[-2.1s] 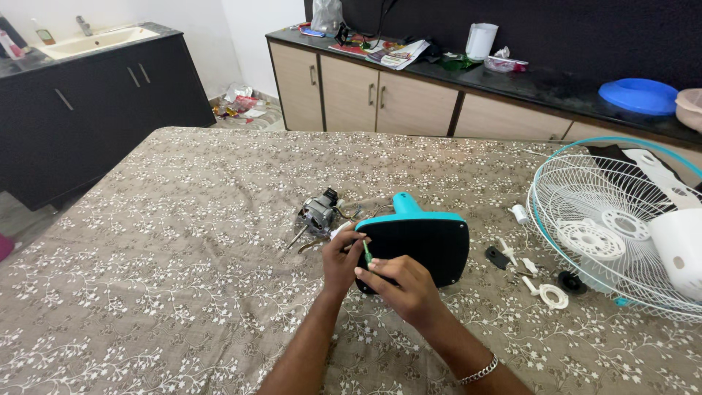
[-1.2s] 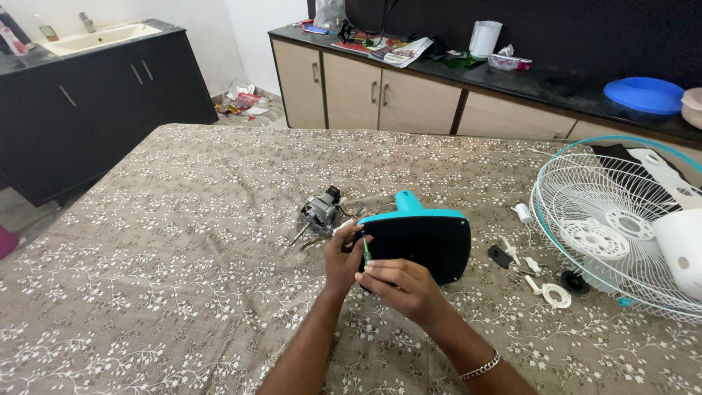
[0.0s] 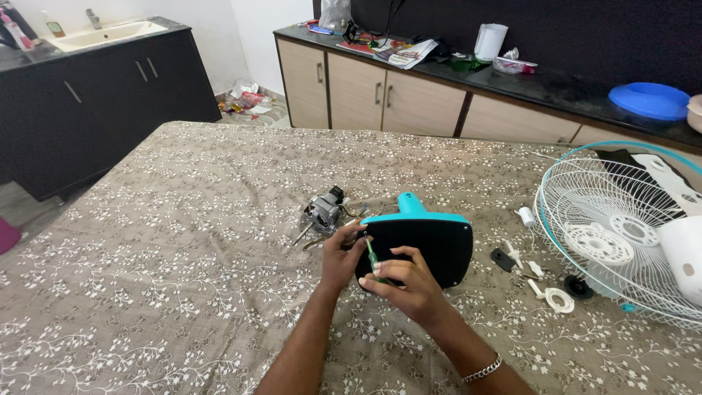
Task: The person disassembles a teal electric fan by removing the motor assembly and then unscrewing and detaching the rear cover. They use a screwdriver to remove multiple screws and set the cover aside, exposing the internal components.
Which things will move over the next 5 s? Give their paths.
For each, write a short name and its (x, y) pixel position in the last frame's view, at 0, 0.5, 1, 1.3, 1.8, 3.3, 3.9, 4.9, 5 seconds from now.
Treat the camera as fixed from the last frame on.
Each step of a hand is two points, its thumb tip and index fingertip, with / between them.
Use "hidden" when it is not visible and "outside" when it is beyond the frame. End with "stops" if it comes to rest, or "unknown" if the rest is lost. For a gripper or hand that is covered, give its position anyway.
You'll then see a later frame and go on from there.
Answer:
green-handled screwdriver: (373, 259) (370, 254) (375, 262) (371, 254) (375, 264) (388, 262) (391, 270) (486, 323) (486, 322)
left hand: (365, 240)/(363, 228) (365, 239)/(366, 225) (364, 238)/(367, 224) (364, 239)/(368, 227) (364, 239)/(367, 227) (373, 235)/(358, 230) (372, 240)/(364, 236) (384, 249)/(345, 230) (381, 256)/(350, 240)
right hand: (368, 288)/(362, 282) (370, 290)/(364, 279) (368, 288)/(364, 280) (372, 287)/(364, 278) (366, 287)/(364, 279) (379, 272)/(388, 262) (375, 274)/(382, 269) (475, 330)/(476, 324) (470, 328)/(474, 327)

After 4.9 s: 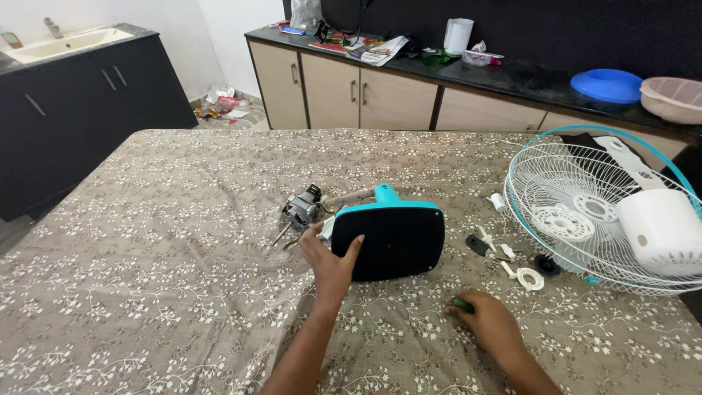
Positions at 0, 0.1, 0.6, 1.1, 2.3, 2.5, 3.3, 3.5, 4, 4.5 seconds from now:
teal fan base with black cover: (388, 239) (388, 237) (395, 223) (370, 194) (387, 202) (389, 202) (381, 202) (384, 204) (394, 207) (395, 206)
green-handled screwdriver: (462, 304) (462, 303) (450, 272) (393, 246) (384, 268) (382, 268) (367, 258) (369, 262) (374, 262) (377, 262)
small silver screw: (338, 264) (338, 264) (338, 264) (338, 264) (340, 243) (340, 246) (325, 252) (331, 253) (342, 250) (346, 251)
left hand: (360, 240)/(322, 225) (358, 247)/(329, 234) (354, 234)/(356, 228) (345, 232)/(351, 226) (359, 238)/(360, 227) (359, 239)/(361, 227) (353, 238)/(357, 230) (355, 240)/(359, 230) (360, 241)/(365, 229) (362, 239)/(366, 230)
right hand: (452, 311)/(453, 305) (447, 310)/(451, 309) (457, 261)/(439, 269) (383, 251)/(381, 243) (373, 268)/(376, 257) (372, 271)/(375, 257) (376, 273)/(373, 260) (368, 274)/(367, 259) (371, 277)/(375, 264) (380, 271)/(384, 257)

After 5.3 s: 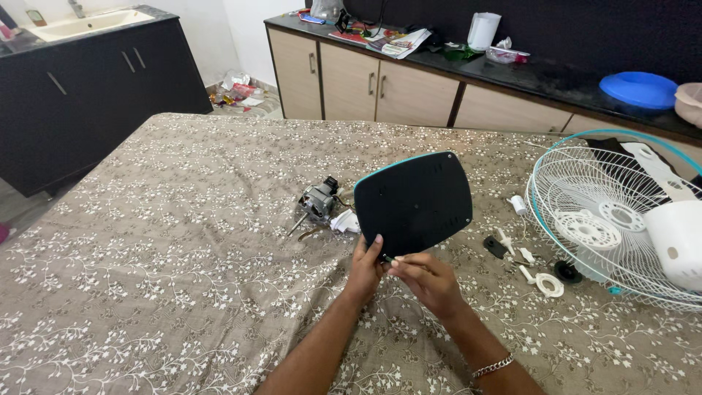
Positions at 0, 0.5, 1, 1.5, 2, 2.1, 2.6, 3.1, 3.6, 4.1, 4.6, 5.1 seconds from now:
green-handled screwdriver: (389, 261) (387, 260) (386, 260) (389, 266) (390, 269) (386, 266) (388, 263) (395, 271) (393, 267) (394, 265) (396, 270) (418, 263)
right hand: (391, 276)/(394, 265) (399, 274)/(394, 266) (388, 274)/(388, 265) (387, 282)/(387, 274) (388, 281)/(387, 274) (390, 277)/(391, 269) (398, 280)/(395, 276) (386, 289)/(388, 277) (390, 276)/(394, 265) (399, 279)/(398, 267) (388, 285)/(386, 277) (402, 260)/(404, 261)

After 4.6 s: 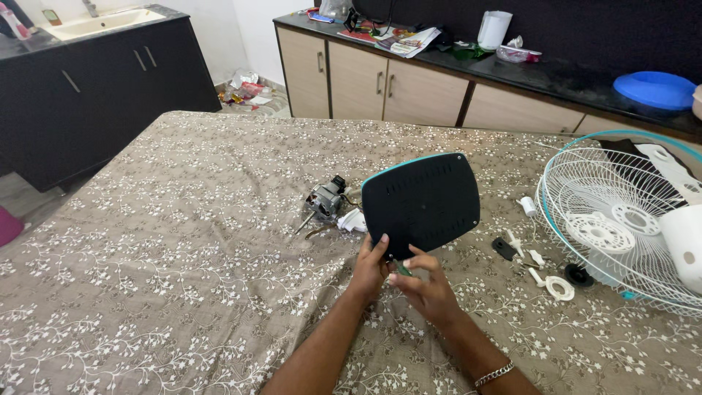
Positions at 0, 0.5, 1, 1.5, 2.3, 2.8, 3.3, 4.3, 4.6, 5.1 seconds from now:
teal fan base with black cover: (421, 205) (426, 214) (437, 221) (435, 222) (415, 226) (413, 226) (389, 216) (386, 211) stops
green-handled screwdriver: (403, 269) (424, 262) (401, 264) (399, 269) (492, 293) (502, 293) (457, 243) (462, 248) (467, 258) (451, 265)
left hand: (383, 236)/(385, 225) (389, 240)/(389, 227) (396, 245)/(395, 232) (393, 242)/(393, 231) (373, 230)/(366, 223) (370, 228)/(366, 223) (342, 219)/(339, 216) (414, 241)/(407, 231) (414, 242)/(404, 228) (418, 241)/(410, 231)
right hand: (394, 284)/(392, 276) (408, 259)/(410, 260) (400, 270)/(408, 264) (395, 275)/(401, 261) (480, 301)/(482, 300) (483, 296)/(483, 291) (442, 240)/(446, 232) (452, 248)/(450, 247) (451, 254)/(453, 249) (437, 260)/(440, 255)

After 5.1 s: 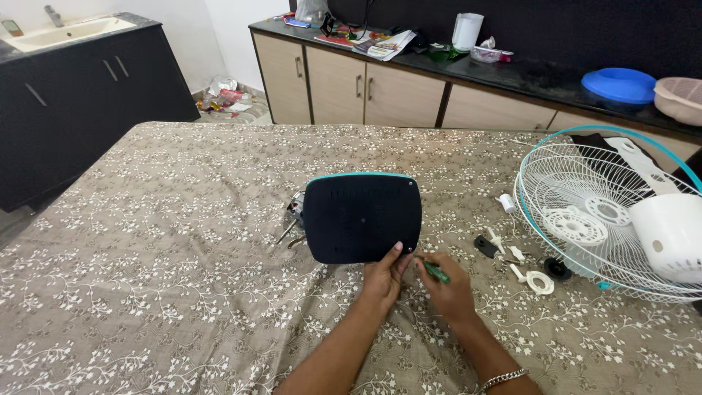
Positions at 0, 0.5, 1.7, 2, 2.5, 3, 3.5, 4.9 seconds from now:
teal fan base with black cover: (362, 218) (366, 221) (362, 224) (362, 225) (362, 229) (377, 230) (369, 226) (363, 223)
green-handled screwdriver: (433, 270) (430, 266) (423, 283) (423, 283) (424, 280) (418, 263) (414, 261) (439, 253)
left hand: (400, 246)/(392, 237) (403, 249)/(397, 239) (397, 248)/(396, 247) (397, 247)/(397, 250) (388, 244)/(390, 241) (398, 250)/(393, 240) (392, 247)/(387, 237) (395, 247)/(395, 239)
right hand: (419, 266)/(422, 260) (431, 261)/(423, 248) (422, 269)/(410, 274) (422, 270)/(412, 273) (421, 265)/(415, 270) (425, 270)/(432, 278) (414, 263)/(428, 272) (432, 255)/(423, 248)

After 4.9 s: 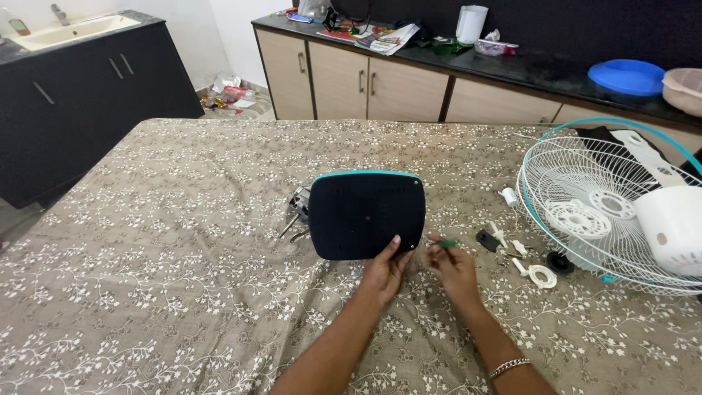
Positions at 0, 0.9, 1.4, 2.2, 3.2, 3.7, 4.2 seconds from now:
green-handled screwdriver: (442, 245) (436, 267) (432, 265) (434, 270) (423, 250) (423, 256) (422, 256)
right hand: (434, 247)/(426, 240) (421, 263)/(424, 251) (421, 260)/(428, 246) (419, 262)/(424, 260) (414, 264)/(425, 251) (421, 272)/(422, 262) (415, 272)/(417, 263)

